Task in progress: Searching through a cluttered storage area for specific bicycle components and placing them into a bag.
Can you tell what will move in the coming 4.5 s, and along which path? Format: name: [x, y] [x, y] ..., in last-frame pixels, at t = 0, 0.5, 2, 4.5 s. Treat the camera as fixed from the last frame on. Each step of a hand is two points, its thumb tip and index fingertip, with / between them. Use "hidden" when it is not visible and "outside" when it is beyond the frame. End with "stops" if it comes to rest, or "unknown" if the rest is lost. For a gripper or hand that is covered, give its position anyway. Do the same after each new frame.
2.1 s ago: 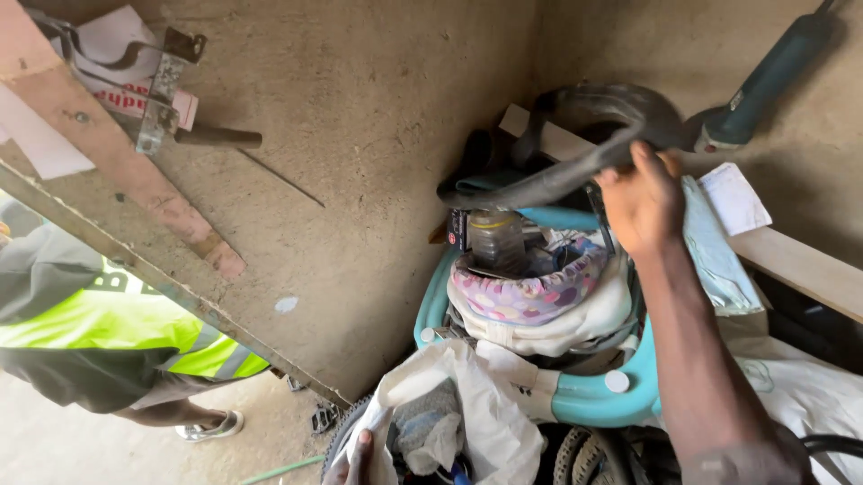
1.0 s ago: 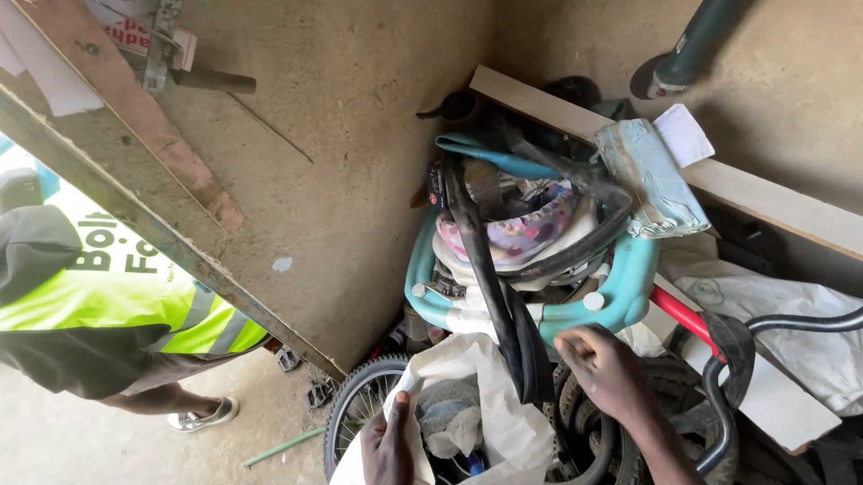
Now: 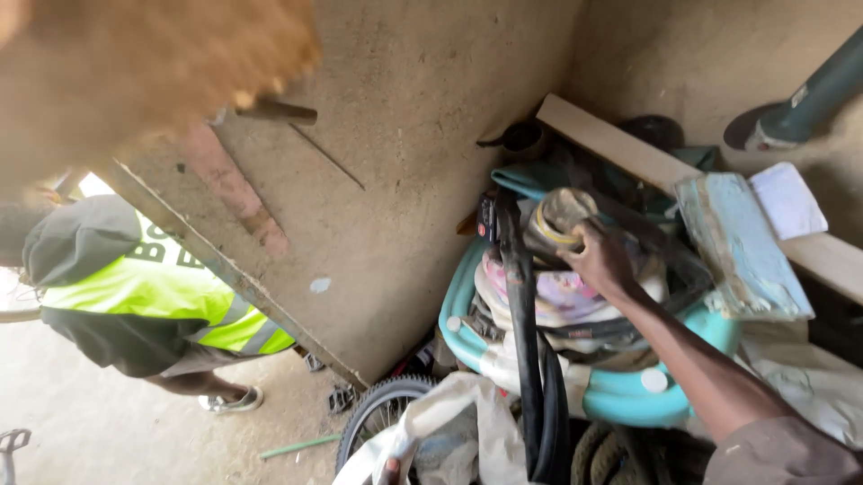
white woven sack: [455, 479] [445, 469] outside outside
clear plastic jar: [560, 222] [527, 293] outside outside
right hand: [560, 254]/[577, 242] [544, 335]/[552, 332] outside outside

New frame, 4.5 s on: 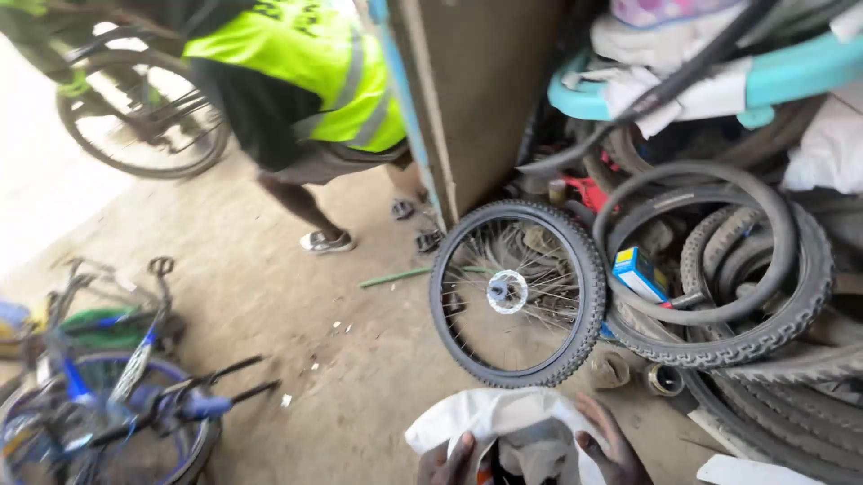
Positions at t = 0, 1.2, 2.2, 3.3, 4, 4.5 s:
white woven sack: [512, 438] outside outside outside outside outside
left hand: [471, 437]/[478, 442] outside outside outside outside outside
right hand: [582, 432]/[580, 396] [303, 458]/[300, 464] [333, 456]/[334, 442] [327, 448]/[333, 441] outside outside

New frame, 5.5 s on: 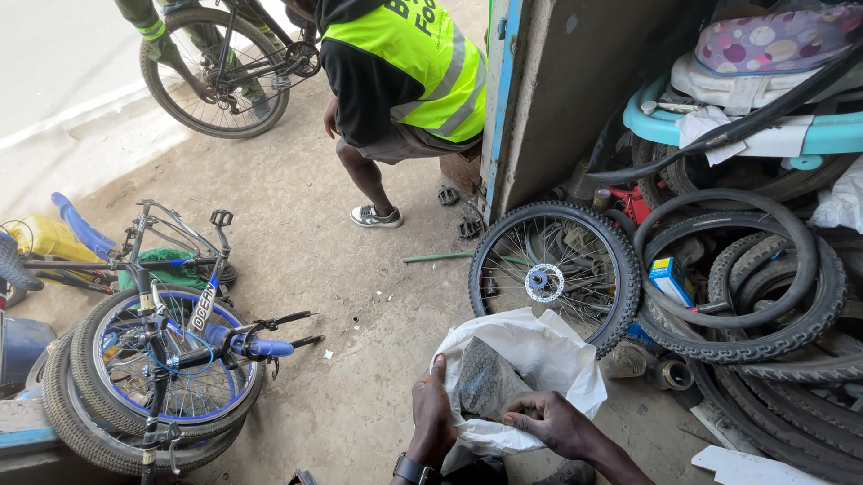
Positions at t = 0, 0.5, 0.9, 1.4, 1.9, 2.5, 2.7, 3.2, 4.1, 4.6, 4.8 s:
white woven sack: [516, 380] [518, 376] [521, 372] [514, 359] [528, 353] [633, 352] [701, 368] [789, 403] outside outside outside
left hand: [440, 356]/[455, 365] [442, 353]/[459, 357] [444, 349]/[463, 352] [434, 342]/[446, 344] [449, 342]/[457, 339] [550, 327]/[561, 323] [625, 319]/[639, 322] [745, 311]/[742, 334] outside outside outside
right hand: [504, 418]/[502, 424] [508, 408]/[509, 421] [512, 401]/[509, 410] [521, 381]/[514, 392] [547, 367]/[543, 378] [654, 380]/[641, 383] [742, 357]/[736, 317] outside/[829, 350] outside outside outside

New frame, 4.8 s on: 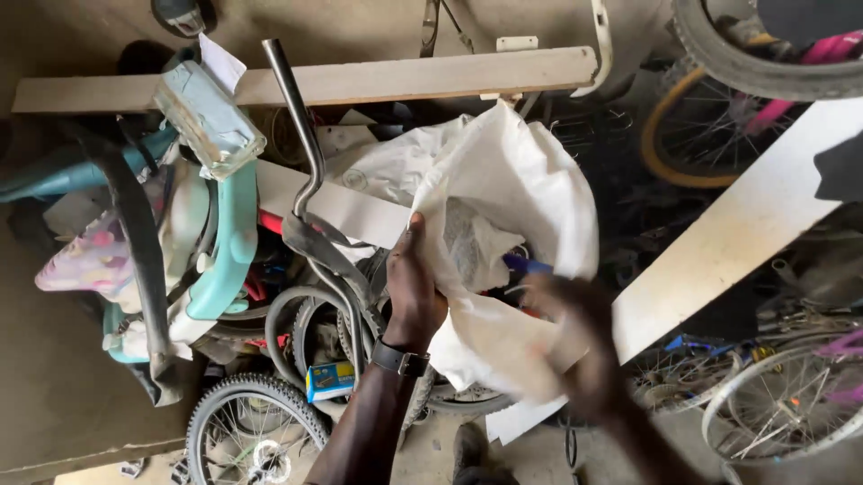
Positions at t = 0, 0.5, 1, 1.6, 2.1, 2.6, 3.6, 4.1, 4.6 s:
white woven sack: [502, 249] [527, 259] [524, 263] [565, 240] stops
worn light blue packet with white paper: [209, 116] [209, 116] [209, 116] [209, 116] [198, 118] [111, 141] [410, 178] [436, 170] [433, 169]
left hand: [414, 217]/[435, 201] [445, 250]/[448, 209] [475, 223]/[486, 235] [145, 380]/[175, 357] [63, 351]/[102, 352] [15, 299]/[63, 288] [293, 265]/[286, 233] [219, 338]/[232, 327] [258, 305]/[272, 297]
right hand: [535, 344]/[542, 287] [517, 321]/[515, 291] [523, 346]/[521, 301] [215, 335]/[216, 331] [218, 131]/[236, 149] [140, 180]/[173, 173] [388, 258]/[408, 238] [418, 251]/[416, 228] [410, 242]/[413, 238]

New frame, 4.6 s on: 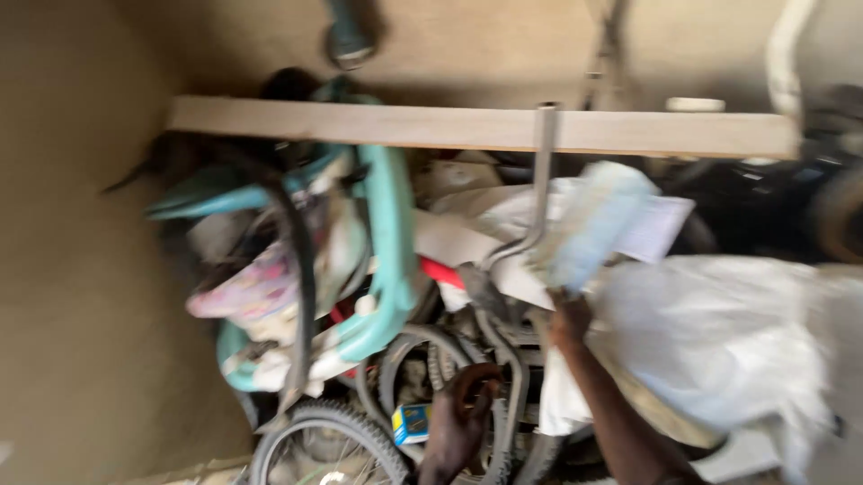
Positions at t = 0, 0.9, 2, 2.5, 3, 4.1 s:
black rubber inner tube: [299, 269] [290, 263] [168, 302] [155, 323] outside outside
worn light blue packet with white paper: [593, 226] [571, 253] stops
training wheel with black bracket: [164, 155] [164, 155] [164, 155] [144, 177] [248, 208] [425, 378]
left hand: [488, 382]/[496, 372] [275, 387]/[283, 373] [204, 363]/[188, 343] [201, 384]/[183, 363] outside outside
right hand: [549, 297]/[551, 292] [269, 263]/[294, 243] [164, 230]/[169, 225] [96, 190]/[136, 155] [229, 211]/[236, 215] [431, 397]/[417, 361]

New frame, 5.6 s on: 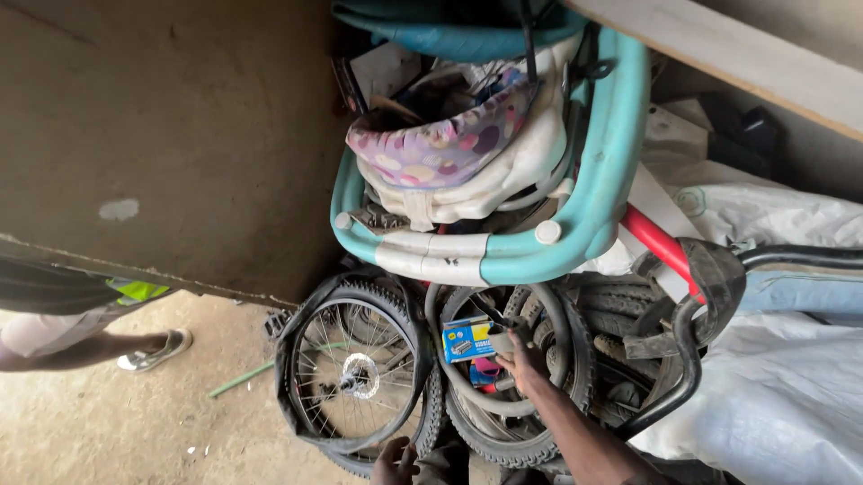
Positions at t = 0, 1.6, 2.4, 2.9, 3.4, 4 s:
small dark cardboard box: [378, 74] [378, 74] [378, 74] [377, 53] [349, 63] [371, 67]
black bicycle brake lever: [529, 40] [492, 32] [361, 245] hidden hidden [321, 165]
left hand: [413, 438]/[413, 439] [387, 290]/[392, 281] [355, 251]/[363, 225] unknown
right hand: [507, 330]/[510, 344] [499, 70]/[488, 60] outside [303, 57]/[301, 34] [351, 59]/[352, 40] [382, 69]/[388, 61]

